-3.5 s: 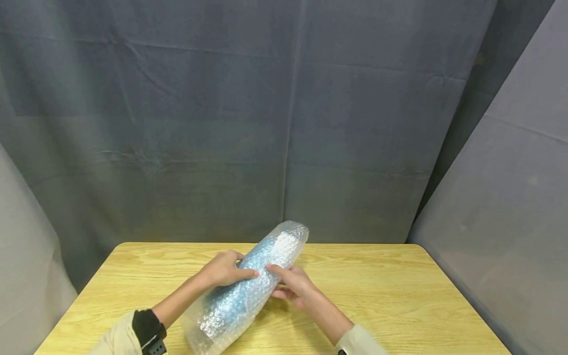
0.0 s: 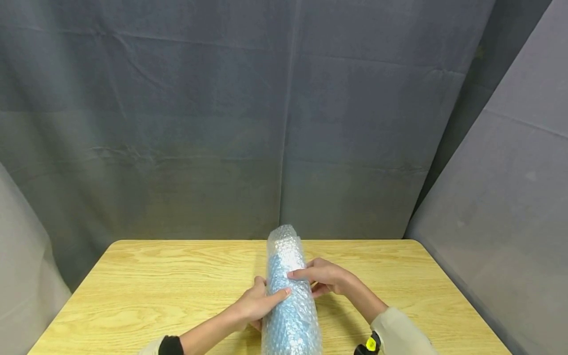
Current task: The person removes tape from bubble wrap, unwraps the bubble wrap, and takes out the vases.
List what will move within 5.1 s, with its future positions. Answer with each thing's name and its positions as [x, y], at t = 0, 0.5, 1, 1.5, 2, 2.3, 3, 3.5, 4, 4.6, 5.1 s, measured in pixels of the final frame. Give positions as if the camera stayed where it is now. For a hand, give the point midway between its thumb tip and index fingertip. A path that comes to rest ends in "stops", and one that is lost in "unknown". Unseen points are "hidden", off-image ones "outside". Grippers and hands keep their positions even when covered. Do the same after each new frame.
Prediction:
right hand: [300, 276] [301, 277] [301, 277] [301, 277] [301, 276] [302, 277] [301, 276] [302, 276] [305, 273] [309, 285] [310, 309]

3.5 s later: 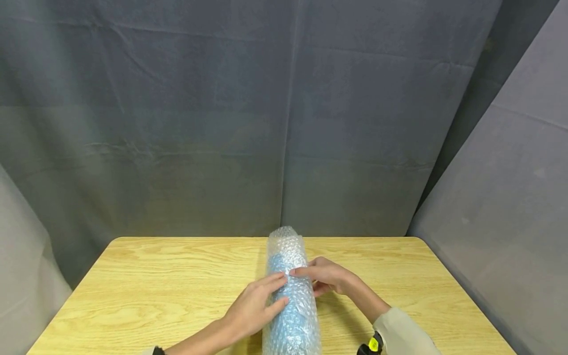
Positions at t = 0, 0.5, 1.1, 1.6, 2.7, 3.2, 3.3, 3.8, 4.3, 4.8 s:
right hand: [302, 275] [305, 272] [310, 283] [311, 307] [314, 322] [321, 334] [321, 334] [320, 330] stops

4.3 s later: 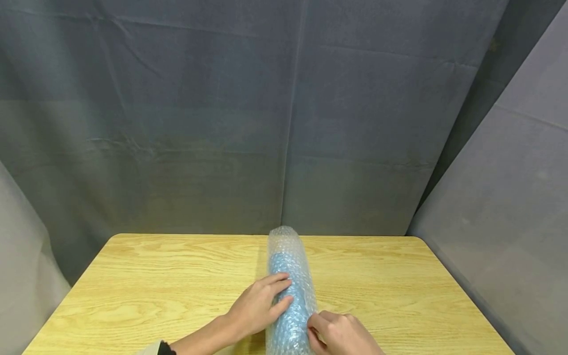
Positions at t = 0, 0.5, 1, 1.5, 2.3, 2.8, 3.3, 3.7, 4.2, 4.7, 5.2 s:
right hand: [318, 329] [317, 330] [317, 329] [317, 325] [321, 320] [311, 285] [307, 286] [304, 270] stops

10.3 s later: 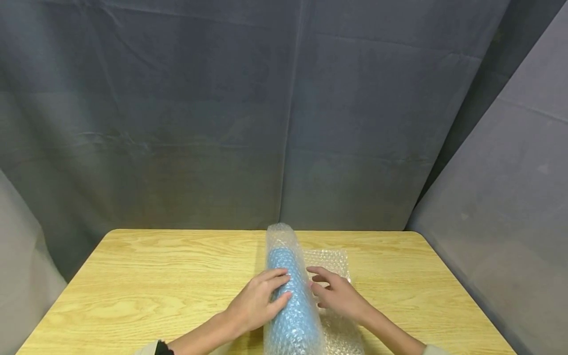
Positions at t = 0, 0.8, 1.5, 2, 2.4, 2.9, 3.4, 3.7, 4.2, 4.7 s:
light blue vase: [288, 298] [285, 298] [283, 298] [280, 297] [279, 298] [277, 298] [276, 298] [275, 298] [271, 298] [268, 298]
left hand: [299, 282] [292, 281] [289, 281] [285, 282] [281, 282] [278, 282] [281, 283] [280, 283] [274, 285] [271, 284]
right hand: [314, 272] [305, 279] [301, 278] [297, 278] [295, 278] [294, 279] [292, 278] [290, 278] [286, 277] [283, 277]

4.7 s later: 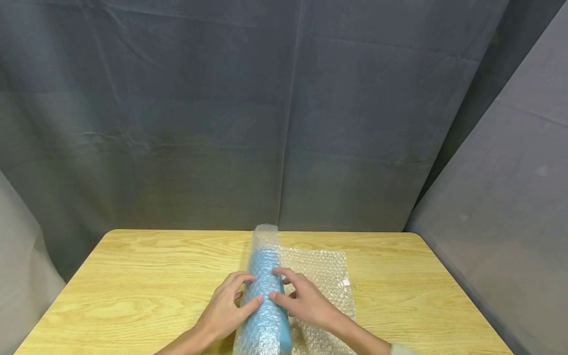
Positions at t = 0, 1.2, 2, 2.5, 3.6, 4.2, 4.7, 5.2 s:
light blue vase: [266, 299] [261, 299] [260, 299] [260, 299] [256, 301] stops
left hand: [269, 285] [268, 278] [267, 279] [266, 278] [259, 276] [257, 277] [264, 277] [263, 278]
right hand: [281, 277] [277, 277] [277, 276] [276, 276] [270, 276] [264, 275] [263, 274] [270, 281]

